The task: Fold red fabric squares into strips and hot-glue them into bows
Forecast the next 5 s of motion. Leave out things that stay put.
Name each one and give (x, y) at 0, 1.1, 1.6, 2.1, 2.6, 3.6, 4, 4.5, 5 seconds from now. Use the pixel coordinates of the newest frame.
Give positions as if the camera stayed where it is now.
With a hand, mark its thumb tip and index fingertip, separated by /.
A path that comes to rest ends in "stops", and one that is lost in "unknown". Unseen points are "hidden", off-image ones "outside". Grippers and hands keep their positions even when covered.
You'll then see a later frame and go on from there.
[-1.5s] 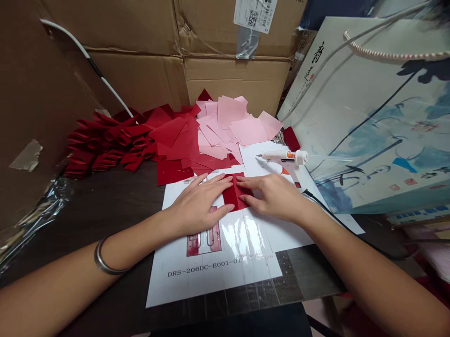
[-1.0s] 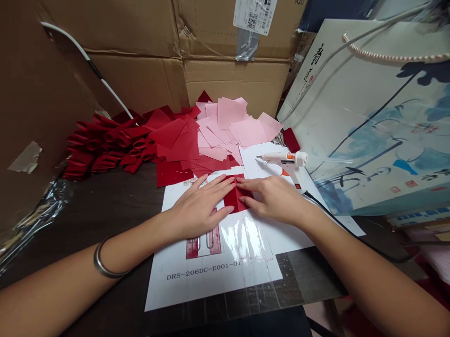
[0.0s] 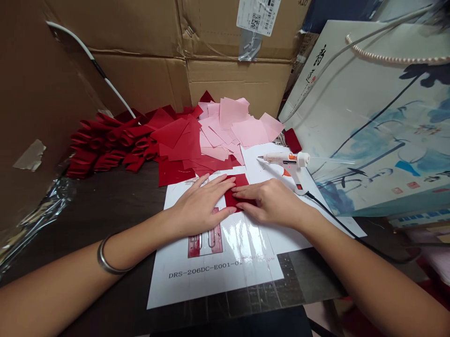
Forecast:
red fabric square: (236, 194) (237, 193) (235, 193) (234, 188) (232, 183) (235, 187) (233, 196) (235, 199) (240, 196)
left hand: (235, 209)/(236, 184) (236, 208)/(238, 186) (228, 195)/(224, 189) (225, 191)/(214, 197) (224, 177)/(223, 177) (221, 174)/(210, 191) (223, 183)/(207, 197) (228, 188)/(227, 194) (229, 199)/(233, 194)
right hand: (244, 203)/(232, 201) (246, 202)/(235, 204) (246, 202)/(233, 203) (247, 184)/(246, 172) (247, 178)/(246, 178) (247, 176)/(245, 190) (241, 188)/(242, 177) (237, 207)/(230, 202) (244, 203)/(239, 191)

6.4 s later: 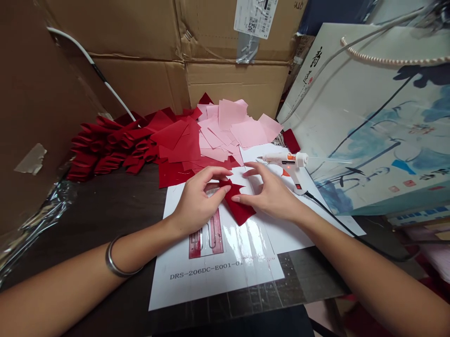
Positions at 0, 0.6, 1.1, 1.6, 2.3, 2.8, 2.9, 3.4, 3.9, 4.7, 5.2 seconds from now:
red fabric square: (238, 201) (242, 194) (247, 186) (248, 187) (247, 189) (254, 179) (257, 176) (259, 171) (260, 170) (254, 176) (237, 191)
folded red fabric strip: hidden hidden hidden hidden hidden (198, 112) (219, 129) (240, 161) (240, 162) hidden hidden
left hand: (229, 186)/(231, 175) (184, 139)/(179, 122) (143, 136)/(137, 133) (142, 144)/(143, 132) (146, 142)/(143, 141) (185, 127)/(185, 122) (209, 146)/(207, 143) (233, 174)/(228, 173) (235, 179)/(229, 177) (168, 123)/(165, 120) (229, 181)/(225, 184)
right hand: (234, 199)/(243, 167) (235, 202)/(235, 201) (240, 194)/(244, 192) (239, 194)/(243, 192) (238, 196)/(240, 191) (244, 183)/(245, 182) (246, 179)/(248, 178) (248, 175)/(252, 172) (249, 174)/(252, 172) (245, 178)/(249, 180) (238, 190)/(232, 186)

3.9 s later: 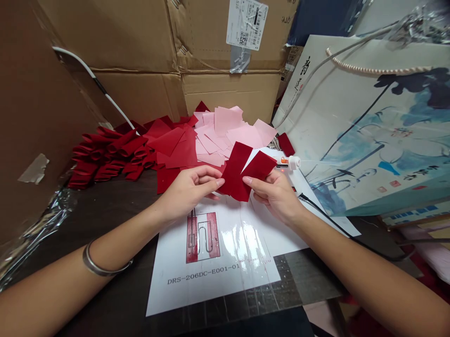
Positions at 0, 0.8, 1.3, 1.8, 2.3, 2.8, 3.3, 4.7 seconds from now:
red fabric square: (253, 175) (248, 180) (233, 196) (232, 200) stops
left hand: (229, 184)/(224, 182) (165, 132)/(163, 129) (225, 186)/(221, 189) (226, 200)/(221, 194) (226, 206)/(229, 205) (235, 210)/(234, 196) (231, 210)/(231, 195) (230, 209)/(228, 198)
right hand: (242, 179)/(246, 177) (239, 183)/(244, 184) (233, 194)/(227, 190) (234, 193)/(234, 200) (237, 195)/(241, 199) (242, 201)/(231, 191) stops

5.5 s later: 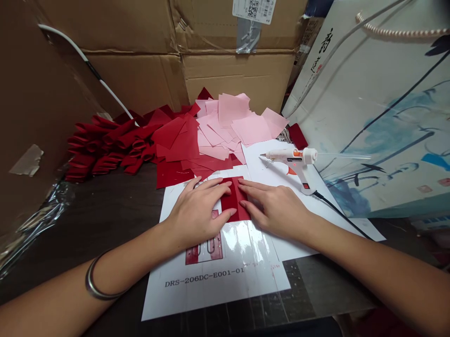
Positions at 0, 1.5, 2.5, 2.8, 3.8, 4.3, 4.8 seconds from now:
left hand: (233, 210)/(232, 192) (234, 210)/(233, 189) (234, 209)/(232, 188) (235, 215)/(230, 188) (229, 205)/(230, 187) (231, 219)/(230, 188) (223, 195)/(227, 199)
right hand: (246, 202)/(237, 187) (249, 210)/(229, 204) (246, 214)/(227, 207) (245, 221)/(240, 221) (251, 250)/(241, 255) (248, 223)/(224, 213) (248, 223)/(223, 212)

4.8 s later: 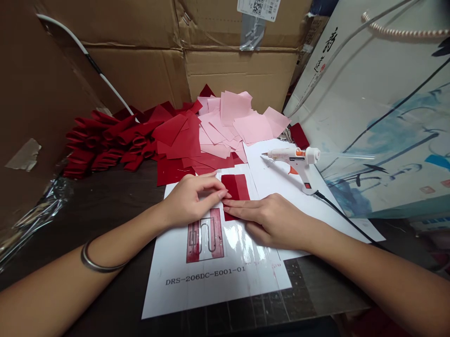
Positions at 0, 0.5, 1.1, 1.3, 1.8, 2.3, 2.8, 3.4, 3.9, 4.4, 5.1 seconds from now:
white hot glue gun: (297, 157) (297, 157) (297, 157) (297, 157) (297, 157) (297, 157) (296, 144) (276, 162) stops
left hand: (225, 193)/(229, 197) (224, 186)/(230, 188) (226, 195)/(234, 186) (231, 202)/(234, 187) (233, 208)/(235, 190) (239, 213)/(235, 187) (239, 214)/(237, 186) (234, 209)/(237, 187) stops
right hand: (249, 221)/(224, 210) (249, 222)/(224, 212) (249, 224)/(225, 215) (253, 215)/(234, 208) (246, 203)/(240, 187) (296, 201)/(318, 213) (292, 154)/(298, 165) (278, 169)/(273, 169) (278, 167)/(274, 166) (276, 169)/(274, 168) (276, 170)/(277, 173)

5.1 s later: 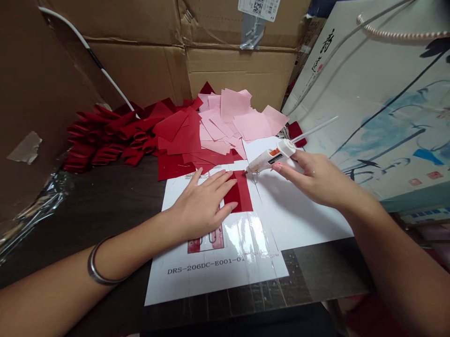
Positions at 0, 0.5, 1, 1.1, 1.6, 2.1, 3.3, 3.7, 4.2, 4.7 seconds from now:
white hot glue gun: (274, 156) (276, 159) (282, 176) (280, 177) (280, 179) (279, 179) (283, 161) (276, 162) (271, 168) (278, 173)
right hand: (274, 165)/(276, 168) (277, 167)/(275, 169) (287, 184)/(291, 192) (286, 185)/(291, 193) (285, 187)/(296, 193) (284, 187)/(288, 191) (284, 169)/(285, 174) (277, 170)/(277, 172) (272, 179)/(288, 182) (280, 185)/(283, 182)

